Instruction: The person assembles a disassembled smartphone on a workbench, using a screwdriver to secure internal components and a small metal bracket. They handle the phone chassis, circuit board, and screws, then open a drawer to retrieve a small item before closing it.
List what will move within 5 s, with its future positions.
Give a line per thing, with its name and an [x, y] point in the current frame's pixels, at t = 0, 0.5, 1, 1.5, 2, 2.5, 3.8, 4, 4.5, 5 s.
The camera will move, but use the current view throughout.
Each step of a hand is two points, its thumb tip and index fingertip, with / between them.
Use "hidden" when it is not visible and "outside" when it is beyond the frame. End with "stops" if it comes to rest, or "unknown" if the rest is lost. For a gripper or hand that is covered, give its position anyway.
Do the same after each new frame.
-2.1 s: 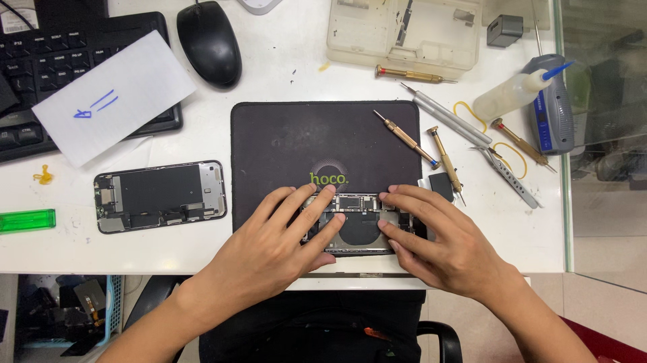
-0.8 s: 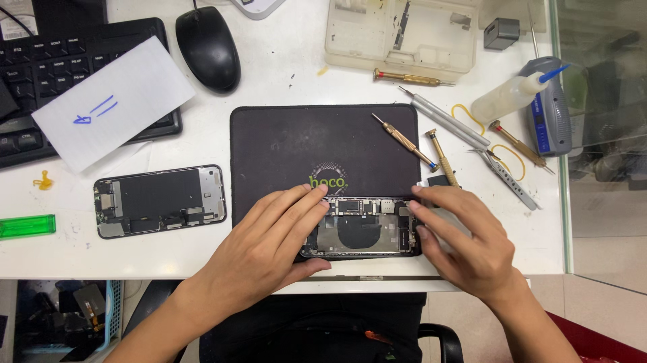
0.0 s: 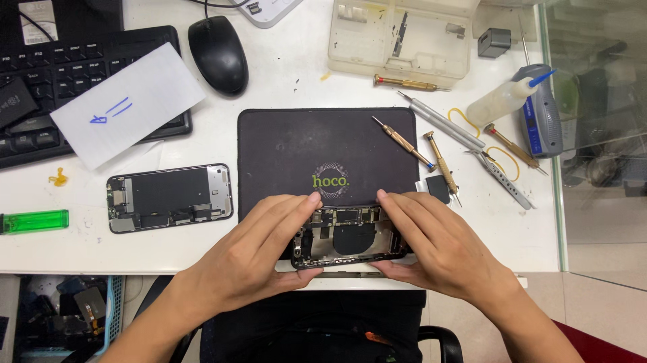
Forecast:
open smartphone chassis: [352, 236] [352, 230] [353, 230] [356, 241] [361, 240] [356, 238] [345, 230] [345, 231] [339, 226] [334, 221]
left hand: [319, 277]/[315, 196] [317, 270]/[337, 194] [325, 273]/[333, 183] [330, 284]/[325, 190] [326, 280]/[312, 171] [319, 281]/[308, 171] [299, 230]/[311, 202] [299, 228]/[311, 203] [323, 231]/[325, 214] [315, 218]/[318, 207]
right hand: [375, 261]/[382, 191] [375, 262]/[367, 193] [379, 262]/[371, 191] [381, 274]/[378, 199] [386, 286]/[387, 192] [379, 284]/[384, 193] [351, 266]/[400, 211] [352, 269]/[398, 215] [347, 265]/[397, 212] [379, 248]/[387, 192]

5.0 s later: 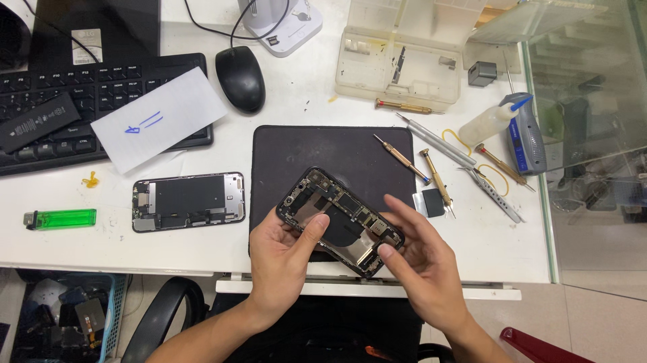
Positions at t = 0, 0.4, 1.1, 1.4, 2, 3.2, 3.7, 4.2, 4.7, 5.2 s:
open smartphone chassis: [340, 222] [339, 228] [335, 233] [335, 245] [344, 251] [349, 251] [363, 220] [357, 213] [354, 220] [354, 220]
left hand: [322, 218]/[325, 210] [324, 226]/[325, 211] [319, 229]/[321, 213] [314, 234]/[317, 215] [326, 242]/[330, 223] [336, 232]/[339, 210] [312, 251]/[313, 177] [330, 182]/[335, 130] [307, 126]/[315, 111] [161, 93]/[112, 140]
right hand: [380, 248]/[388, 198] [382, 237]/[370, 215] [374, 256]/[370, 225] [378, 281]/[398, 253] [364, 274]/[377, 236] [378, 252]/[368, 228] [382, 203]/[371, 193] [374, 194]/[365, 180] [412, 168]/[405, 147] [399, 148]/[400, 134]

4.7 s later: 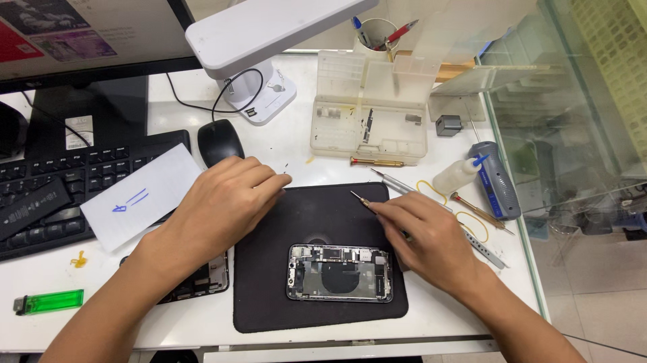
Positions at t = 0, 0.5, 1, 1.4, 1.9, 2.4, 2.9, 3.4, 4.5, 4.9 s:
left hand: [279, 195]/[286, 180] [142, 184]/[97, 231] outside [51, 227]/[88, 210] [298, 204]/[310, 190] [282, 213]/[298, 198] [285, 237]/[304, 217] [340, 191]/[345, 177] [401, 120]/[397, 115] [398, 119]/[396, 117]
right hand: [383, 222]/[374, 204] [369, 202]/[369, 190] [370, 182]/[370, 173] [394, 173]/[390, 164] [491, 156]/[469, 137] [472, 168]/[475, 161] [528, 163]/[508, 146] [568, 182]/[568, 153] [583, 173]/[592, 147] [575, 176]/[580, 150]

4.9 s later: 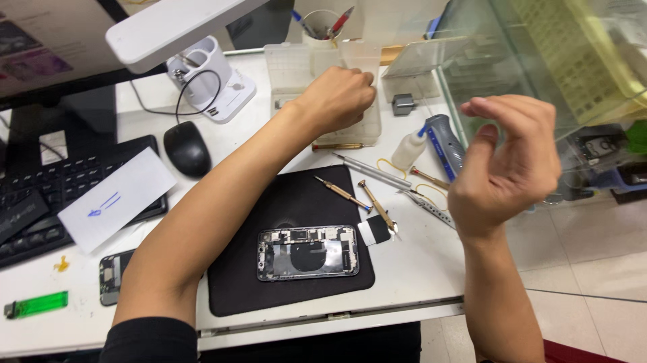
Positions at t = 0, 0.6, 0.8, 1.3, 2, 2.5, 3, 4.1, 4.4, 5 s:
small metal bracket: hidden hidden hidden [266, 231] [274, 231] [275, 233] stops
left hand: [355, 104]/[352, 103] [292, 192]/[288, 179] [264, 214]/[266, 204] [249, 233]/[241, 219] [257, 238]/[251, 228] [256, 240]/[252, 230] [257, 240]/[253, 230] [261, 232]/[256, 229] stops
right hand: [487, 128]/[479, 102] [328, 180]/[320, 168] [292, 212]/[287, 200] [276, 231]/[270, 222] [274, 236]/[269, 224] [283, 237]/[271, 225] [280, 239]/[270, 226] [278, 247]/[270, 231] [280, 248]/[270, 235] [286, 241]/[275, 226]

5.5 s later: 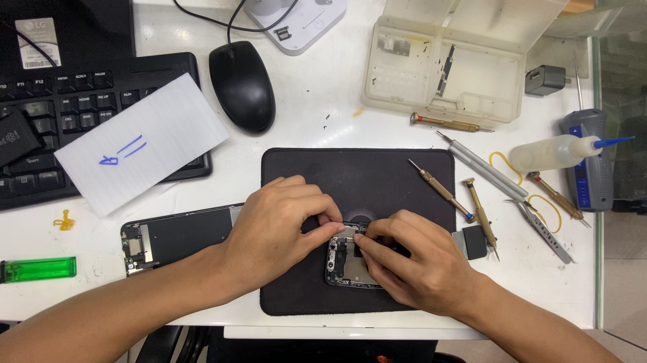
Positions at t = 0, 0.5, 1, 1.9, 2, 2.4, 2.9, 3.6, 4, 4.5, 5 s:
small metal bracket: [349, 232] [349, 230] [347, 233] [347, 235] [344, 239] [341, 241] [340, 239] stops
gold precision screwdriver: [480, 213] [480, 213] [480, 213] [480, 213] [480, 213] [475, 189] [474, 194] [560, 121] [603, 2] hidden hidden
right hand: [368, 259]/[359, 239] [364, 256]/[355, 238] [363, 258]/[356, 242] [596, 227]/[599, 211] [552, 233]/[555, 218] [481, 217]/[482, 206] [486, 212]/[490, 206] [569, 119]/[576, 106] [588, 27]/outside [575, 33]/outside [568, 32]/outside

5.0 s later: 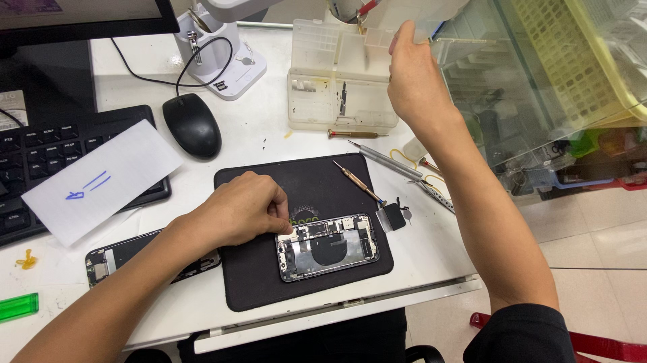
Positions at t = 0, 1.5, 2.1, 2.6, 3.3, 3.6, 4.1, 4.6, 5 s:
gold precision screwdriver: hidden [359, 194] [360, 195] [358, 196] [355, 196] [352, 170] [346, 173] [346, 174] [353, 169]
right hand: [406, 69]/[401, 49] [354, 223]/[320, 196] [346, 227]/[315, 201] [348, 222]/[315, 198] [364, 208]/[356, 195] [357, 166]/[353, 163] [336, 180]/[349, 137] [334, 182]/[348, 138] [338, 177]/[356, 138]

